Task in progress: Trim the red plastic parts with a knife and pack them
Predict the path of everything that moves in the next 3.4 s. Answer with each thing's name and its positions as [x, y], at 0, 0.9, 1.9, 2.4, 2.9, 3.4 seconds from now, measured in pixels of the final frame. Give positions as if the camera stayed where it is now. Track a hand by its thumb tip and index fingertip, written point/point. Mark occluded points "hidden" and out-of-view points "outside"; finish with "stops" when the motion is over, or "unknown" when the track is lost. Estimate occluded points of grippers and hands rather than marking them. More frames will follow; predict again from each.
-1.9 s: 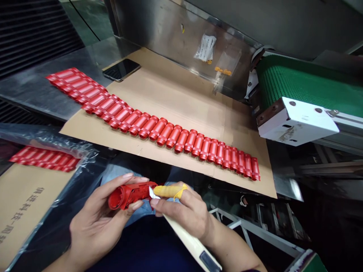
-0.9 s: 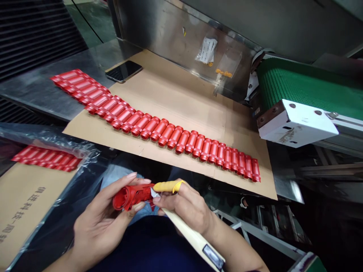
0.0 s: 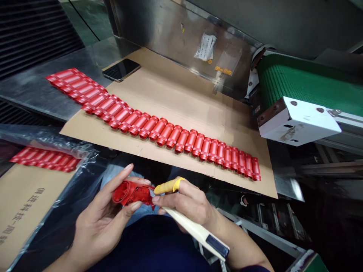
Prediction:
cream-handled trimming knife: [192, 227] [193, 224] [198, 222] [191, 227] [181, 240] [195, 220]
red plastic tube part: [133, 193] [135, 193] [139, 186] [133, 189] [138, 186] [139, 186]
left hand: [138, 197]/[129, 167] [141, 197]/[132, 166] [136, 184]/[132, 158] [136, 194]/[128, 166] [138, 188]/[135, 163] [138, 182]/[138, 162]
right hand: [158, 213]/[152, 202] [160, 211]/[155, 202] [169, 211]/[166, 203] [159, 214]/[155, 205] [157, 212]/[150, 207] [163, 220]/[160, 212]

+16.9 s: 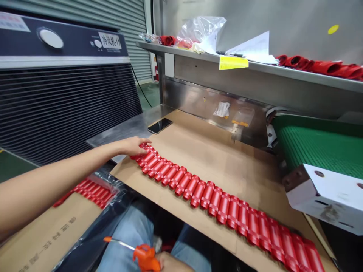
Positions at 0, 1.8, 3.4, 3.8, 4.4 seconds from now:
orange air blow gun: [145, 257] hidden [149, 256] [146, 254] [162, 248]
bunch of red plastic parts: [145, 153] [151, 152] hidden [147, 153] [86, 154]

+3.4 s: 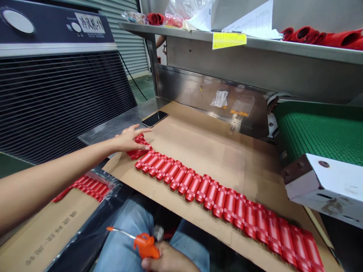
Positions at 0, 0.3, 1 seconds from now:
orange air blow gun: [146, 246] [143, 244] [156, 241]
bunch of red plastic parts: hidden [139, 147] [89, 148]
right hand: [137, 269]/[140, 268] [137, 260]/[139, 256] [136, 256]/[146, 254]

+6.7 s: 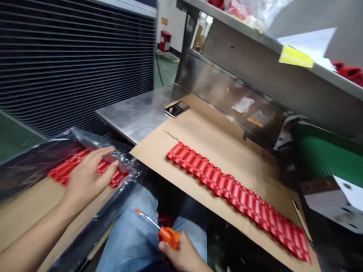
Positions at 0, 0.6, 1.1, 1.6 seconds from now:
orange air blow gun: [168, 236] [186, 238] [187, 237] [203, 241]
left hand: [119, 161]/[117, 149] [192, 166]/[186, 146] unknown
right hand: [154, 245]/[165, 249] [177, 246]/[179, 250] [179, 244]/[185, 249] [193, 247]/[193, 251]

